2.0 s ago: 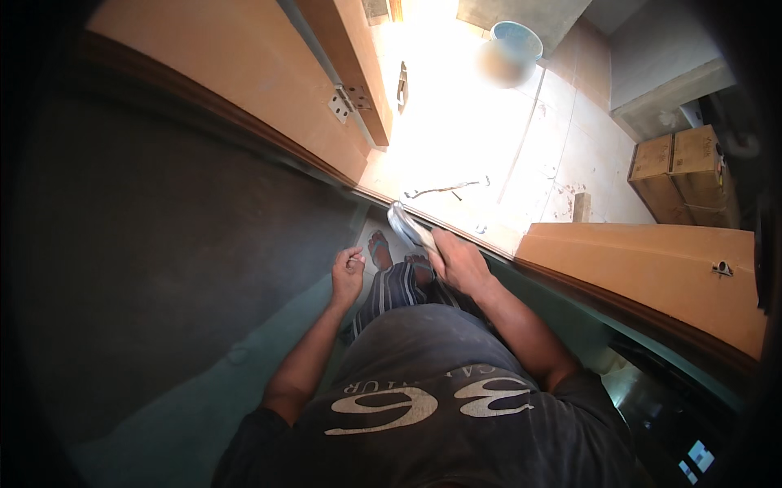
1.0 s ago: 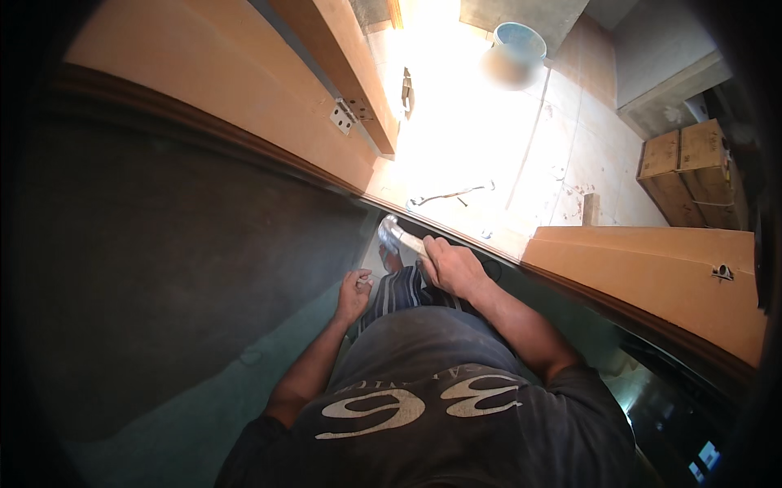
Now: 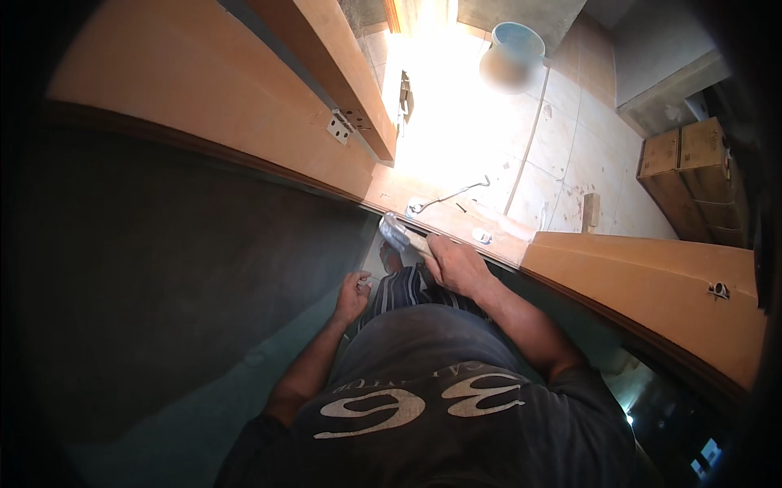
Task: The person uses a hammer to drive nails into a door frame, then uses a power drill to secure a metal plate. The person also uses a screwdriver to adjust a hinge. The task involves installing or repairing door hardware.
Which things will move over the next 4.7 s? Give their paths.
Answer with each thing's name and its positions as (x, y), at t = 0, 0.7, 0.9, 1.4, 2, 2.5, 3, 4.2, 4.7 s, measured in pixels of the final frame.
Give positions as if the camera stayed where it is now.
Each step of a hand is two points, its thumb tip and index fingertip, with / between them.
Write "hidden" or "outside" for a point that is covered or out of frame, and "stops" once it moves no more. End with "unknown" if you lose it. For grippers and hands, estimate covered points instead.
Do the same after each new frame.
claw hammer with wooden handle: (418, 244) (447, 234) (448, 220) (447, 221) (445, 221) (476, 241) (515, 259) (510, 256) (514, 251)
small metal eye plate: (483, 237) (483, 237) hidden hidden hidden hidden (482, 237) (408, 208) (388, 208)
left hand: (370, 284)/(369, 274) (395, 261)/(393, 237) (417, 248)/(411, 217) (417, 244)/(409, 215) (416, 244)/(409, 213) (405, 251)/(402, 221) (469, 250)/(477, 236) (409, 214)/(407, 198) (382, 217)/(381, 205)
right hand: (427, 260)/(435, 248) (440, 245)/(450, 240) (446, 230)/(458, 228) (444, 234)/(456, 229) (441, 232)/(452, 227) (472, 253)/(475, 242) (505, 276)/(524, 257) (488, 249)/(500, 240) (449, 167)/(452, 181)

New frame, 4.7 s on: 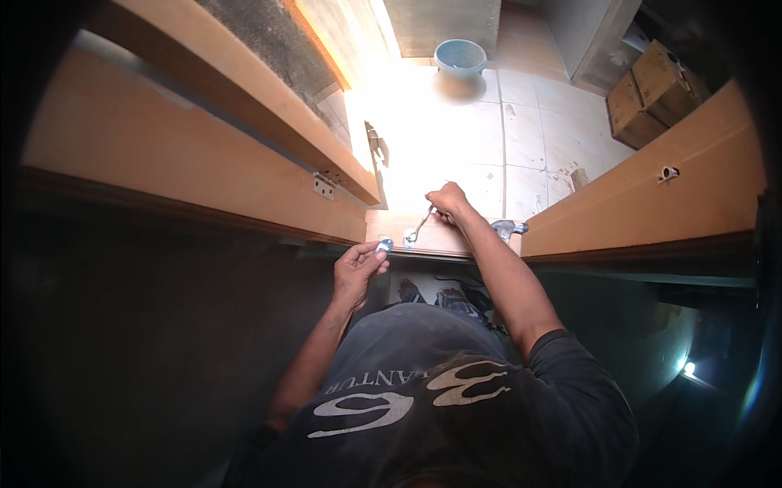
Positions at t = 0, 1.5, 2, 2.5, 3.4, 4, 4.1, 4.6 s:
long metal stay hook with base plate: (424, 220) (403, 204) (405, 203) (393, 202) (394, 210) stops
small metal eye plate: (385, 245) (393, 168) (397, 170) (379, 175) (381, 180) stops
left hand: (382, 255)/(379, 244) (391, 165)/(385, 162) (399, 172)/(394, 169) (401, 230)/(399, 213) (217, 227)/(200, 231) (223, 226)/(207, 228) stops
right hand: (428, 194)/(435, 205) (400, 193)/(396, 187) (403, 166)/(400, 165) (379, 177)/(379, 180) (382, 175)/(379, 178) (377, 180)/(376, 181) stops

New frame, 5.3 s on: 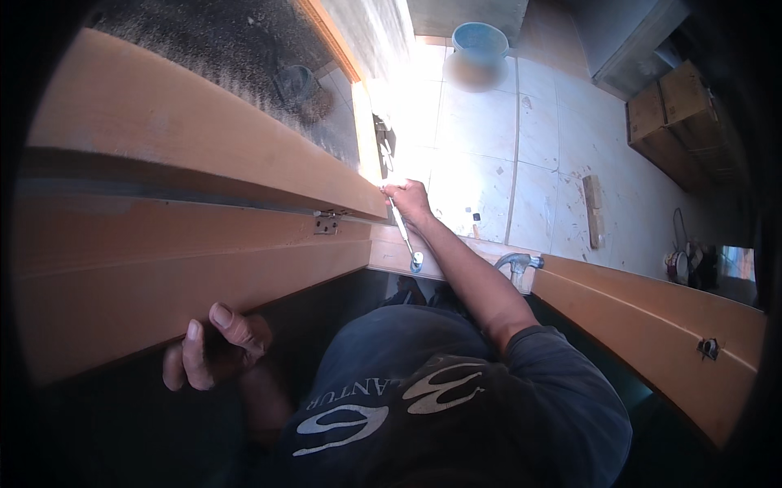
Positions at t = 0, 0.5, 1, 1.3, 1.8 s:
left hand: (211, 307)/(189, 325) (206, 306)/(194, 315) (267, 307)/(238, 312) (396, 255)/(398, 227) (373, 226)/(376, 200)
right hand: (383, 188)/(381, 188) (379, 188)/(380, 188) (382, 184)/(382, 183) (387, 172)/(382, 181) (386, 181)/(382, 185)

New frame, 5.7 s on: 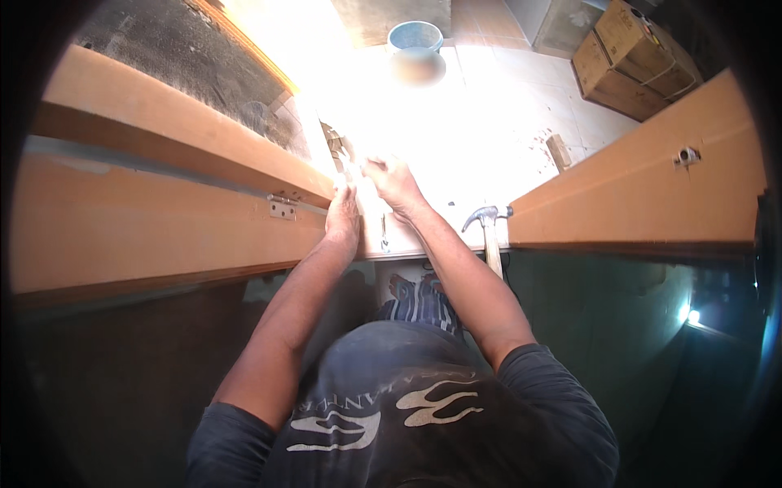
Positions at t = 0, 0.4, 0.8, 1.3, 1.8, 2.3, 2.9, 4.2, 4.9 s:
short dark pencil: (375, 161) (351, 178) (356, 171) (346, 176) (346, 176) (346, 177) (352, 183) stops
right hand: (362, 165)/(357, 160) (347, 184)/(341, 185) (356, 173)/(352, 171) (350, 177)/(348, 178) (348, 178)/(346, 180) (350, 177)/(348, 179) (355, 185)/(352, 187) stops

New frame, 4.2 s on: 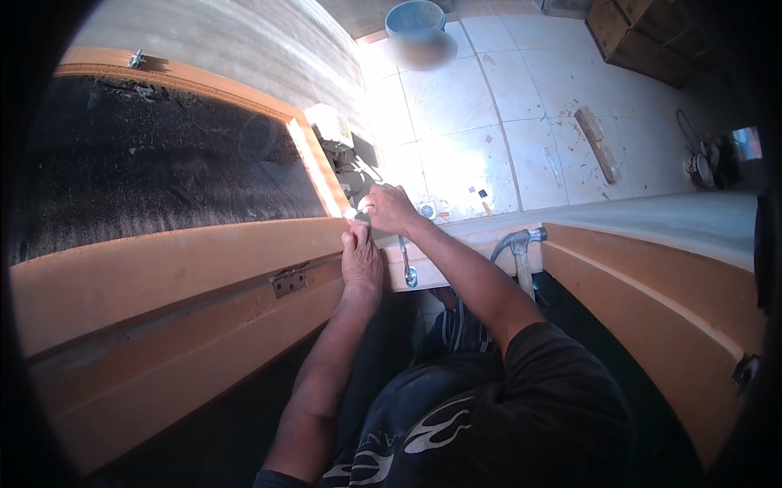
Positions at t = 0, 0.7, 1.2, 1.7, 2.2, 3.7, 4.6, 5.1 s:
small metal eye plate: (352, 213) (351, 213) (354, 211) (388, 186) (432, 267) hidden hidden hidden
short dark pencil: (367, 207) (367, 205) (373, 187) (400, 172) (438, 250) hidden (468, 470) hidden
left hand: (365, 249)/(356, 227) (367, 249)/(358, 227) (368, 250)/(359, 227) (408, 326)/(407, 297) outside (480, 476)/(467, 474) (453, 475)/(454, 469) (456, 436)/(455, 431)
right hand: (370, 209)/(368, 210) (369, 206)/(368, 209) (370, 202)/(368, 198) (390, 187)/(396, 194) (435, 261)/(447, 257) (504, 420)/(498, 414) (491, 436)/(492, 425) (554, 327)/(555, 318)

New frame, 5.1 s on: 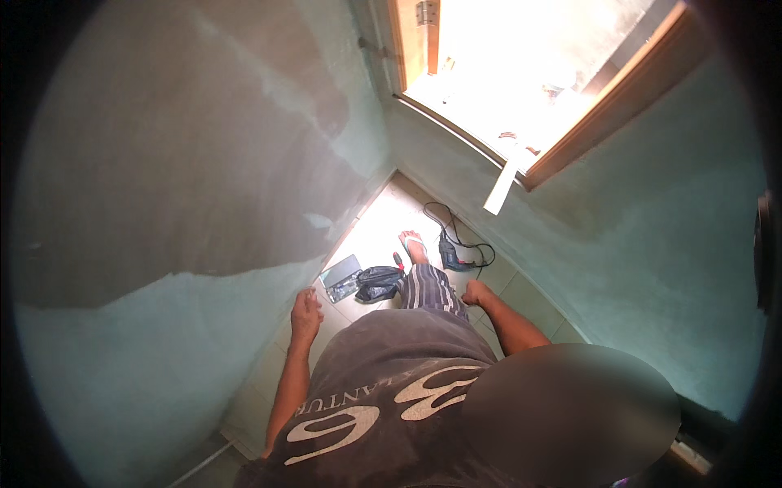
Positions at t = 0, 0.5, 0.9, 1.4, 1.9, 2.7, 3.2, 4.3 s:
blue corded power drill: (448, 253) (448, 253) (448, 253) (448, 253) (448, 253) (446, 250) (442, 281) (529, 265)
left hand: (314, 298)/(314, 296) (335, 404)/(331, 409) (353, 365)/(351, 369) (355, 379)/(351, 383) (427, 319)/(425, 320) (387, 260)/(383, 256) (412, 293)/(409, 287) (466, 183)/(476, 196)
right hand: (465, 297)/(469, 294) (486, 340)/(492, 339) (512, 329)/(517, 329) (506, 315)/(512, 315) (492, 295)/(506, 280) (447, 259)/(460, 246) (449, 301)/(453, 282) (512, 307)/(538, 246)

